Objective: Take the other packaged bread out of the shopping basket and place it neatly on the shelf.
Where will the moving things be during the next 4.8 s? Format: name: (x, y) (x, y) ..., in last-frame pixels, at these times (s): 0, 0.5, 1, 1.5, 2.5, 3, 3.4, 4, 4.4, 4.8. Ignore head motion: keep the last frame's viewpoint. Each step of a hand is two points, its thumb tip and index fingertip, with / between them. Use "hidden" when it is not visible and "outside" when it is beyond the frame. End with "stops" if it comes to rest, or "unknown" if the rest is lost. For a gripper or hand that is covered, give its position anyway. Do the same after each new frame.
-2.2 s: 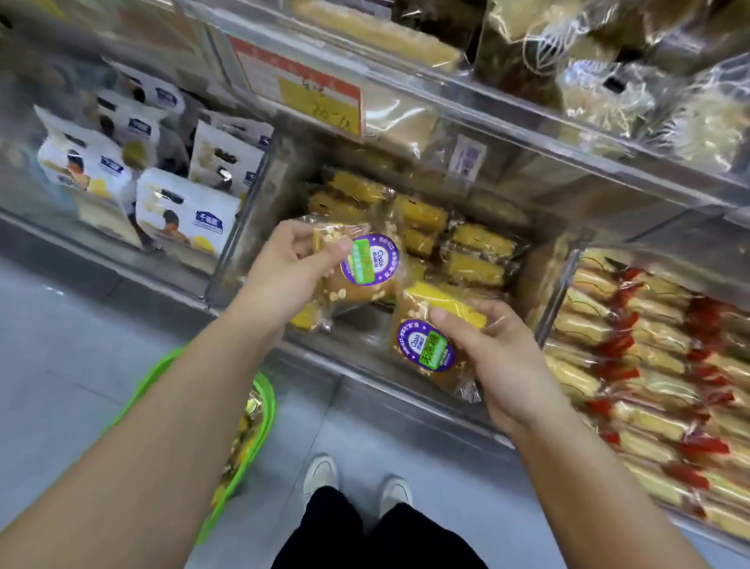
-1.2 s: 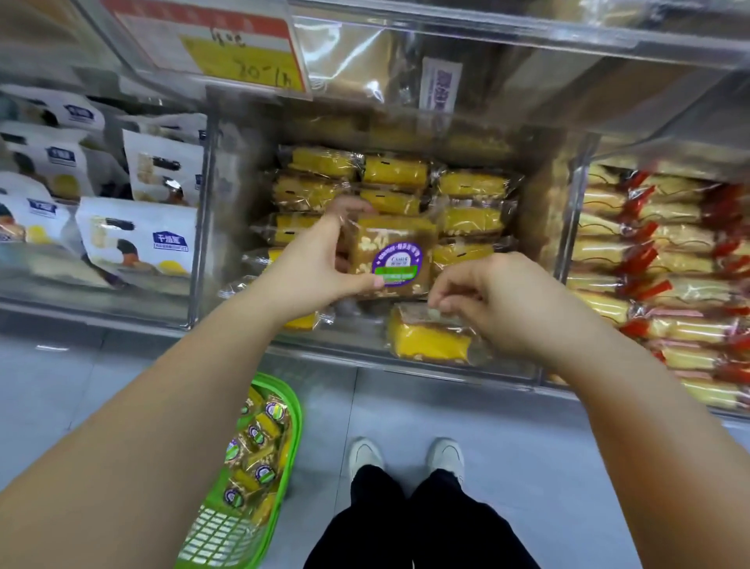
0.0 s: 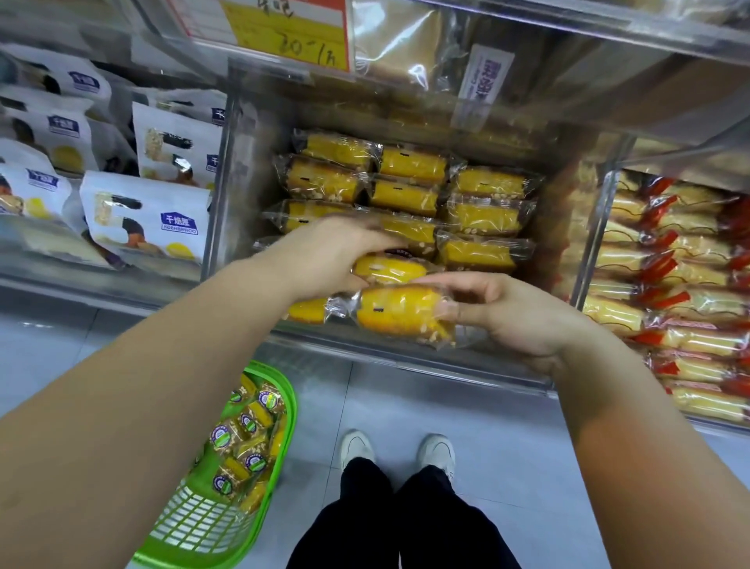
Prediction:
packaged oat bread with purple label: hidden hidden hidden hidden (233, 474) (231, 473) (181, 489) (275, 426) (382, 314) (371, 298)
packaged oat bread with purple label: hidden hidden hidden hidden (250, 423) (243, 419) (199, 426) (479, 343) (490, 276) (479, 287)
left hand: (372, 281)/(412, 235) (374, 316)/(395, 273) (381, 329)/(394, 290) (295, 285)/(303, 275) (219, 486)/(204, 471) (233, 480)/(210, 476) (143, 492)/(163, 486) (265, 409)/(250, 358) (393, 267)/(362, 263) (370, 255)/(342, 253)
right hand: (428, 308)/(404, 282) (450, 288)/(437, 272) (398, 307)/(436, 266) (400, 265)/(404, 258) (239, 420)/(244, 392) (239, 426)/(241, 405) (196, 435)/(197, 404) (490, 351)/(495, 263) (502, 282)/(499, 220) (508, 278)/(463, 234)

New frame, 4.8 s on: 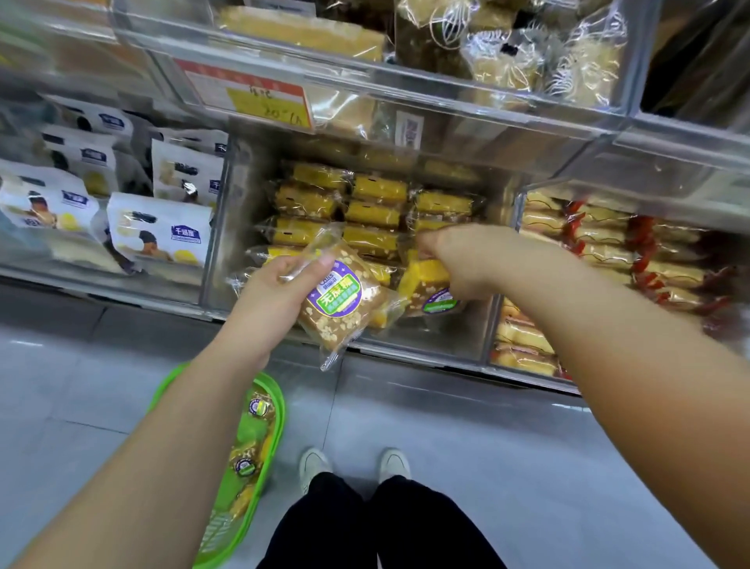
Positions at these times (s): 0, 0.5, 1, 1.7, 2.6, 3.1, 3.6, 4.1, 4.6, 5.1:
packaged oat bread with purple label: (340, 293) (367, 291) (439, 299) (424, 322) stops
packaged oat bread with purple label: (240, 499) (240, 499) (240, 499) (240, 499) (240, 499) (240, 499) (240, 499) (240, 499) (238, 488) (131, 489)
packaged oat bread with purple label: (270, 443) (270, 443) (270, 443) (270, 443) (270, 443) (270, 443) (270, 443) (270, 443) (257, 442) (160, 436)
left hand: (334, 256)/(317, 257) (354, 274)/(357, 243) (450, 315)/(450, 256) (405, 286)/(400, 263) (423, 303)/(412, 258) (372, 274)/(392, 251) (131, 482)/(122, 475) (227, 493)/(221, 485) (241, 486)/(236, 474) (91, 495)/(124, 479)
right hand: (450, 278)/(416, 243) (426, 292)/(425, 266) (446, 305)/(434, 253) (441, 314)/(435, 296) (440, 301)/(441, 277) (435, 289)/(421, 270) (144, 452)/(132, 452) (258, 443)/(258, 428) (252, 454)/(256, 426) (158, 417)/(161, 433)

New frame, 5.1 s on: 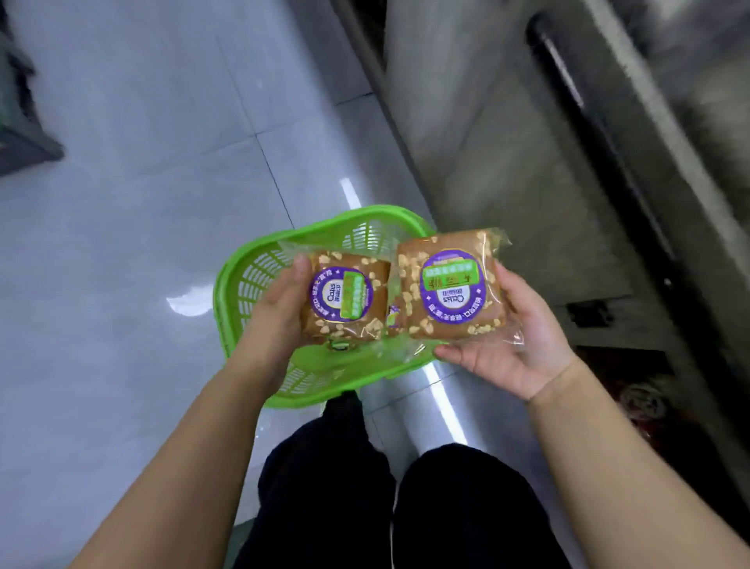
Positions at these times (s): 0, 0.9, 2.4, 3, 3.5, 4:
packaged oat bread with purple label: (346, 296) hidden outside outside outside outside
packaged oat bread with purple label: (451, 285) hidden outside outside outside outside

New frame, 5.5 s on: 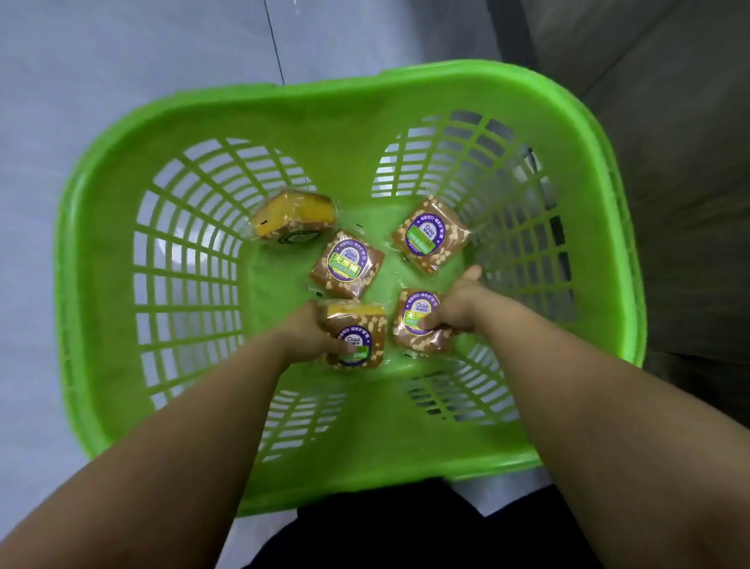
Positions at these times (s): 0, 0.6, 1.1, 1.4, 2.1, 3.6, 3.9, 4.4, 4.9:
packaged oat bread with purple label: (354, 337) (347, 255) hidden hidden hidden hidden hidden hidden hidden
packaged oat bread with purple label: (422, 319) (514, 249) hidden hidden hidden hidden hidden hidden hidden
left hand: (352, 356)/(337, 322) (345, 260)/(317, 230) unknown
right hand: (420, 324)/(475, 269) (518, 256)/(577, 221) unknown

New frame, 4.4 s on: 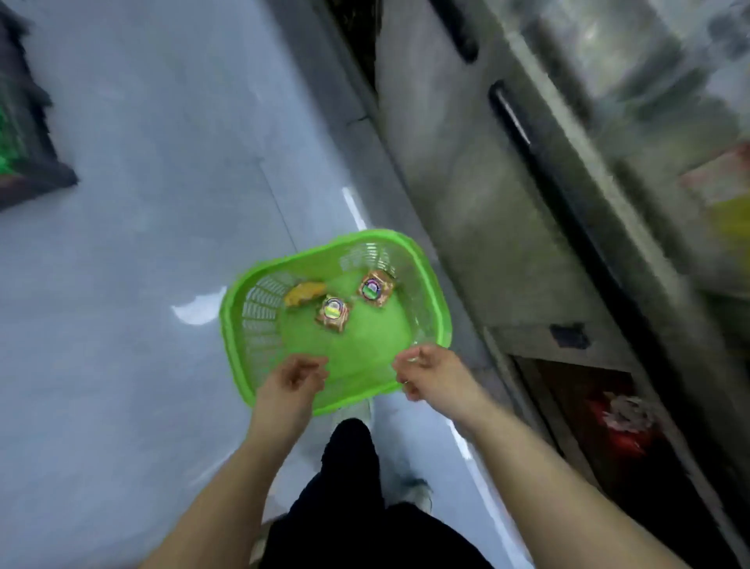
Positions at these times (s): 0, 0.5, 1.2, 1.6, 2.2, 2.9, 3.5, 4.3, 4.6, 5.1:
packaged oat bread with purple label: (375, 287) (377, 287) (363, 305) (355, 318) (364, 312) hidden outside outside hidden hidden
packaged oat bread with purple label: (333, 312) (334, 310) (310, 317) (306, 333) (326, 323) hidden hidden hidden hidden outside
packaged oat bread with purple label: (306, 293) (306, 293) (306, 293) (284, 312) (301, 318) hidden hidden hidden hidden hidden
left hand: (319, 378)/(329, 367) (325, 316)/(310, 311) (316, 331)/(294, 318) (303, 342)/(293, 317) (333, 331)/(319, 318) unknown
right hand: (392, 367)/(396, 367) (369, 291)/(386, 292) (354, 304)/(362, 299) (345, 318)/(353, 311) (356, 310)/(362, 304) unknown

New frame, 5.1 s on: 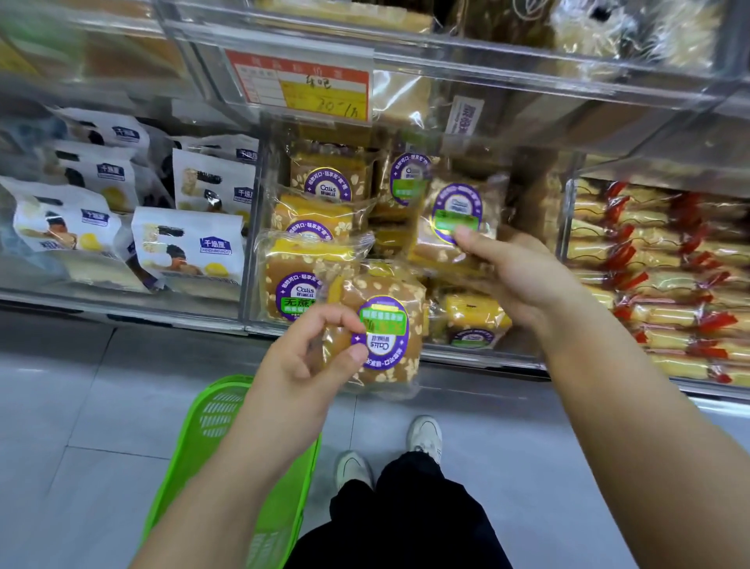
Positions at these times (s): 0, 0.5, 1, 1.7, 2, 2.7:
packaged oat bread with purple label: (457, 221) (413, 211) (418, 197) stops
packaged oat bread with purple label: (377, 328) (381, 324) (447, 293) (447, 245) (414, 243) (407, 256)
left hand: (367, 352)/(368, 340) (368, 349)/(316, 260) (435, 315)/(423, 225) (411, 233)/(407, 204) (393, 228)/(367, 170) (376, 228)/(371, 195)
right hand: (449, 237)/(449, 230) (404, 225)/(440, 194) (561, 244)/(494, 228) (454, 267)/(453, 246) (427, 248)/(458, 216) (448, 282)/(463, 243)

